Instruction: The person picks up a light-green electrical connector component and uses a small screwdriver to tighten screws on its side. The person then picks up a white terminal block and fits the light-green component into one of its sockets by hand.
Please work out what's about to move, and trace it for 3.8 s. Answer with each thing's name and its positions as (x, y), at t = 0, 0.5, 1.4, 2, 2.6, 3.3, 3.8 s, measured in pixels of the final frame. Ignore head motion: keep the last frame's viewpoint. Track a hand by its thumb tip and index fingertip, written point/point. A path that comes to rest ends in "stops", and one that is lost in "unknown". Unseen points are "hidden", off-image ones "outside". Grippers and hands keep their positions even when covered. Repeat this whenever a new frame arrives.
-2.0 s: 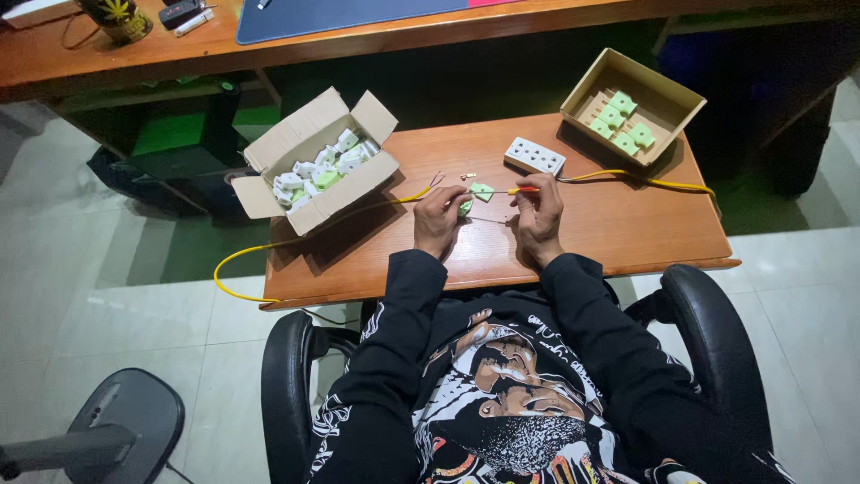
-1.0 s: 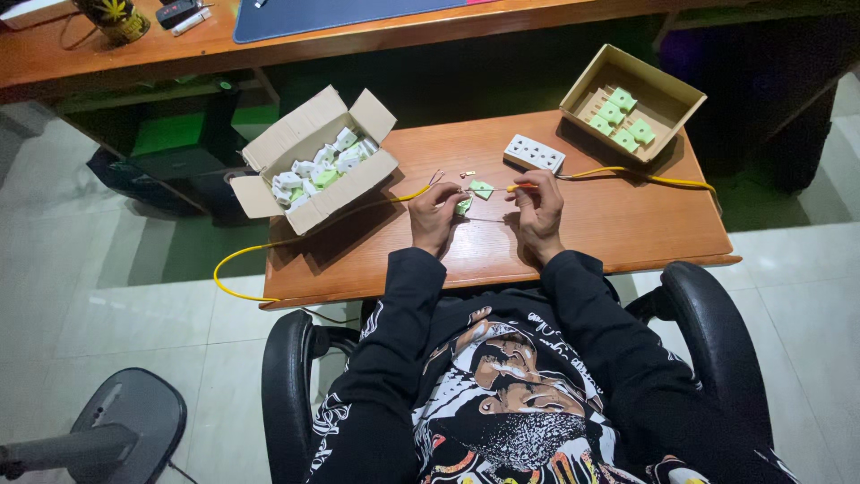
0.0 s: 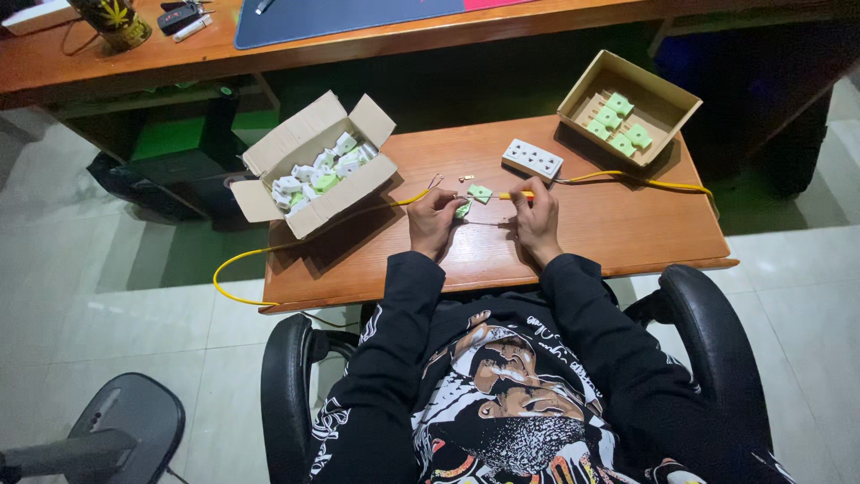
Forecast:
left hand: (464, 198)/(457, 191) (462, 197)/(455, 191) (460, 198)/(453, 191) (461, 199)/(453, 192) (454, 184)/(456, 175) (466, 181)/(464, 178) (465, 183)/(466, 178)

